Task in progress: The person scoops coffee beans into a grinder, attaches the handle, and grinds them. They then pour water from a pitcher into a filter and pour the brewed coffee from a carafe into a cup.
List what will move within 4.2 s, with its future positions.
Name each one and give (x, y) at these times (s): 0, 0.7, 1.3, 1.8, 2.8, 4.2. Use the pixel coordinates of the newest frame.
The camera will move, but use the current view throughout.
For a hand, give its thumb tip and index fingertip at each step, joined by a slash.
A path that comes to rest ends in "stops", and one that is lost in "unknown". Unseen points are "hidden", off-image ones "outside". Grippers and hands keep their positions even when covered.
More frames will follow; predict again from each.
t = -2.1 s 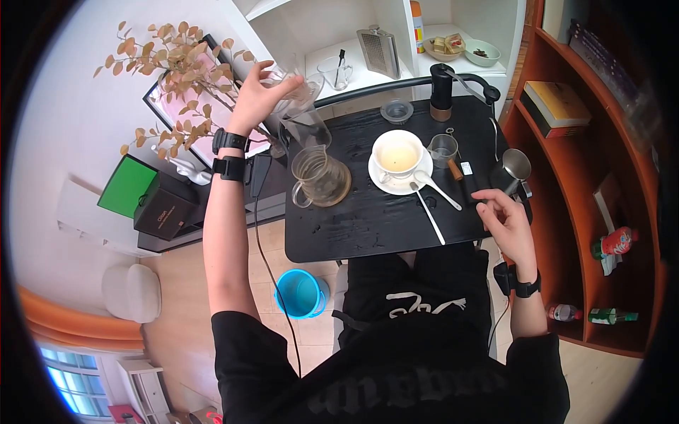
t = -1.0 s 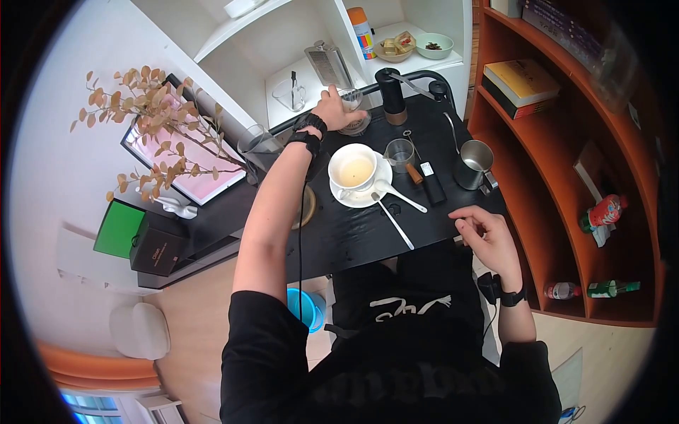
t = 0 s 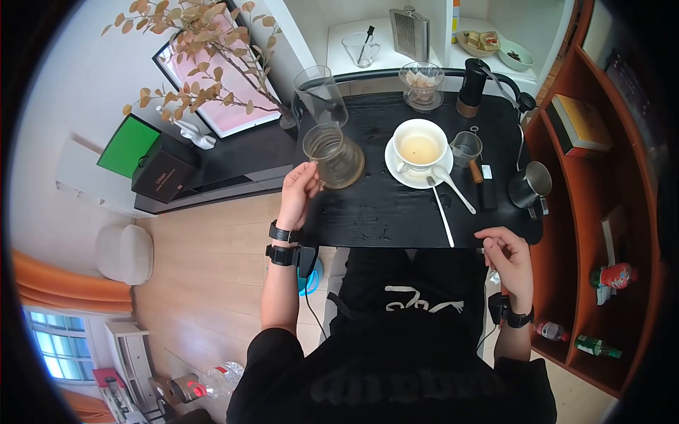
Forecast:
glass carafe with handle: (334, 157) (325, 188) (337, 188) (353, 202) (377, 213) (334, 175)
steel gooseneck pitcher: (529, 184) (529, 184) (530, 185) (541, 198) (468, 210) (519, 185)
left hand: (310, 162)/(315, 177) (291, 194)/(292, 217) (308, 196)/(309, 216) (320, 211)/(321, 230) (361, 226)/(347, 245) (305, 182)/(309, 191)
right hand: (486, 241)/(477, 237) (556, 220)/(556, 213) (541, 208)/(535, 214) (551, 220)/(542, 233) (484, 217)/(508, 232) (531, 205)/(526, 215)

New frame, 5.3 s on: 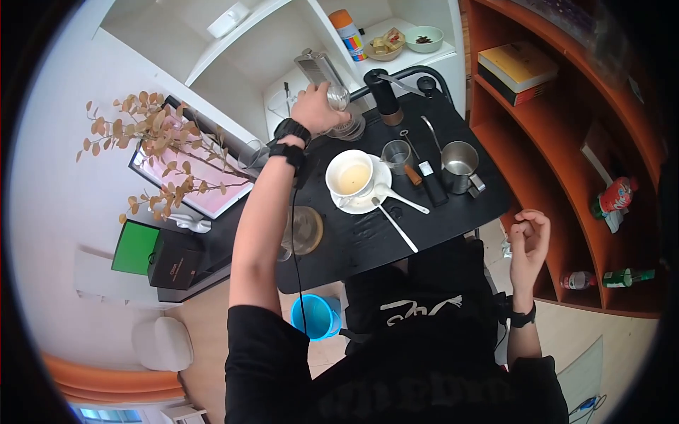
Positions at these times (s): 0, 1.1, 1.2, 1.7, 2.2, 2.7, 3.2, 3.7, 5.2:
clear coffee dripper with paper filter: (339, 107) (261, 211) stops
steel gooseneck pitcher: (459, 167) (459, 167) (459, 167) (459, 167) (458, 169) (429, 145) (316, 179) (282, 177) hidden
left hand: (348, 119)/(326, 86) (271, 225)/(242, 180) (253, 223)/(228, 191) (271, 253)/(273, 246) (288, 227)/(255, 208) (288, 225)/(259, 209) (289, 226)/(257, 214) (286, 228)/(254, 215) (290, 223)/(267, 208)
right hand: (515, 227)/(525, 216) (498, 212)/(500, 206) (498, 211)/(502, 202) (480, 190)/(476, 189) (475, 184)/(470, 192) (457, 164)/(444, 174) (289, 168)/(317, 180) (230, 177)/(261, 161) (246, 199)/(241, 192)

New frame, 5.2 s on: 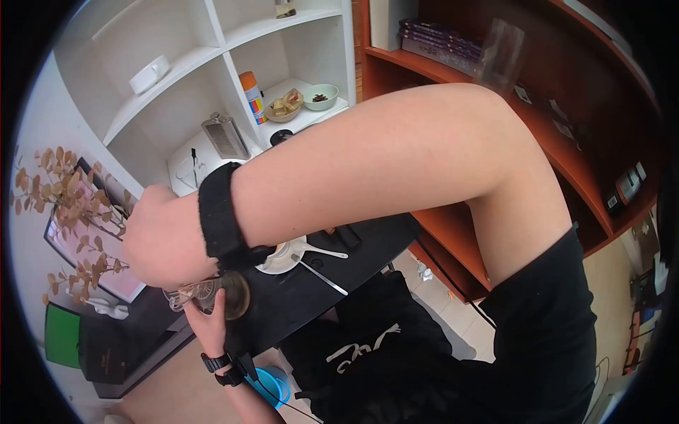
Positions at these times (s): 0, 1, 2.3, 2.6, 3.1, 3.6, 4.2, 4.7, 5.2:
clear coffee dripper with paper filter: (193, 291) (193, 291) (193, 291) (193, 291) (193, 291) (193, 291) (193, 291) (186, 277) (184, 270)
steel gooseneck pitcher: hidden hidden hidden (243, 264) (380, 207) (374, 216) (370, 216) stops
left hand: (220, 292)/(193, 280) (218, 292)/(192, 281) (220, 292)/(195, 280) (218, 292)/(187, 279) (219, 290)/(195, 280) (222, 292)/(187, 279) (229, 312)/(188, 305) (205, 314)/(201, 308) (203, 310)/(191, 305)
right hand: (185, 265)/(176, 259) (188, 256)/(183, 252) (193, 251)/(191, 245) (240, 236)/(265, 247) (409, 209)/(405, 231) (401, 219)/(396, 231) (388, 232)/(396, 202) (374, 226)/(387, 190) (378, 223)/(390, 191)

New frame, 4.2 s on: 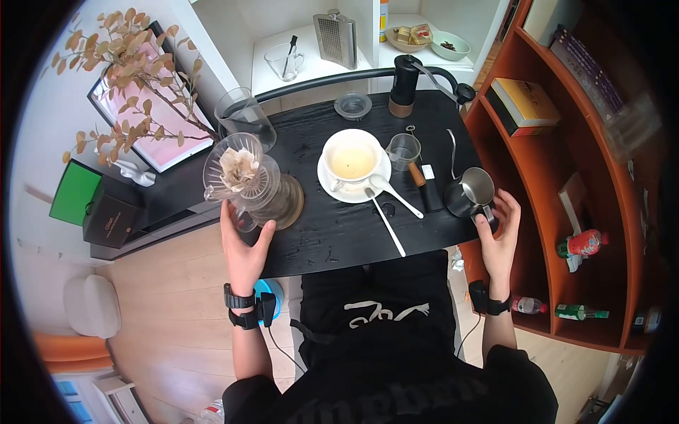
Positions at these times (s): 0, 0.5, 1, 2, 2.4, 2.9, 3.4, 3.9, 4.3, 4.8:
small glass cup with wooden handle: (403, 152) (403, 152) (403, 152) (403, 152) (403, 152) (406, 132) (394, 137) (403, 148) stops
left hand: (272, 224)/(226, 199) (243, 217)/(240, 208) (242, 211)/(230, 201) (379, 173)/(344, 126) stops
right hand: (480, 218)/(501, 193) (470, 204)/(497, 176) (475, 203)/(499, 178) (437, 211)/(443, 190) (414, 180)/(423, 169) (413, 158)/(410, 159) (405, 165)/(408, 162) (413, 169)/(420, 169) (416, 198)/(422, 179) (436, 244)/(430, 240)

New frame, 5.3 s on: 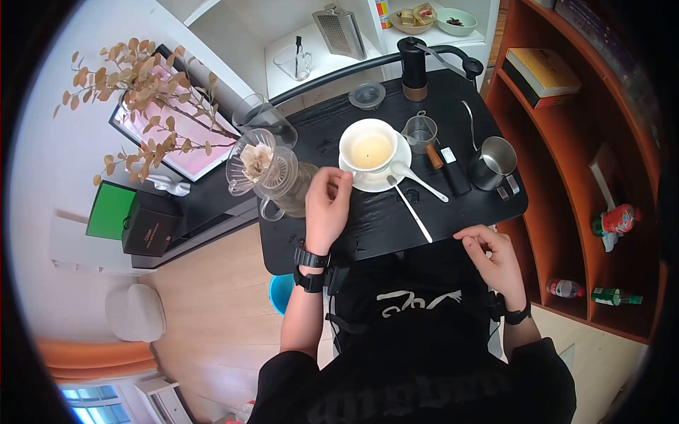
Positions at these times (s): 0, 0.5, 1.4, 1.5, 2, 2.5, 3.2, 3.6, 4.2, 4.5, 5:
left hand: (348, 175)/(344, 176) (351, 166)/(362, 181) (337, 174)/(341, 197) (343, 170)/(347, 192) (356, 170)/(366, 188) (354, 199)/(352, 199) (375, 186)/(352, 152) (396, 166)/(357, 117) (390, 156)/(362, 128) (393, 157)/(361, 124) (392, 156)/(360, 122)
right hand: (466, 241)/(460, 237) (463, 245)/(457, 241) (461, 248)/(455, 246) (462, 249)/(455, 246) (460, 248)/(454, 246) (458, 246)/(451, 244) (448, 148)/(444, 130) (373, 144)/(360, 112) (345, 159)/(307, 125) (376, 109)/(320, 87) (424, 52)/(410, 20)

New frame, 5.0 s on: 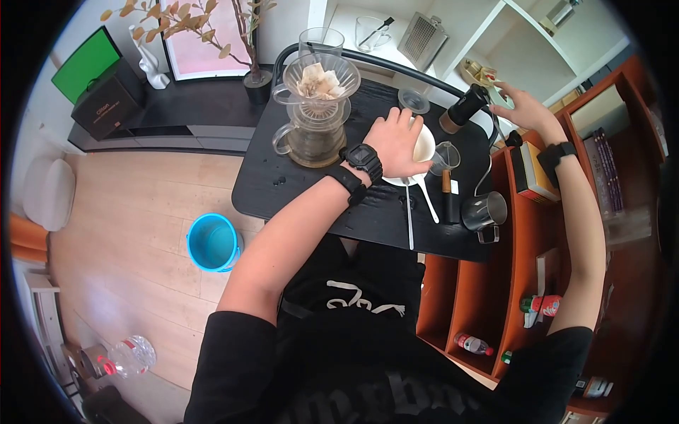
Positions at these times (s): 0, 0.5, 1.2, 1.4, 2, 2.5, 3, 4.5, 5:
right hand: (493, 107)/(496, 79) (475, 96)/(480, 84) (478, 111)/(470, 86) (471, 103)/(472, 86) (487, 98)/(489, 85) (511, 123)/(513, 105) (511, 131)/(512, 120) (425, 88)/(434, 67) (466, 109)/(470, 89)

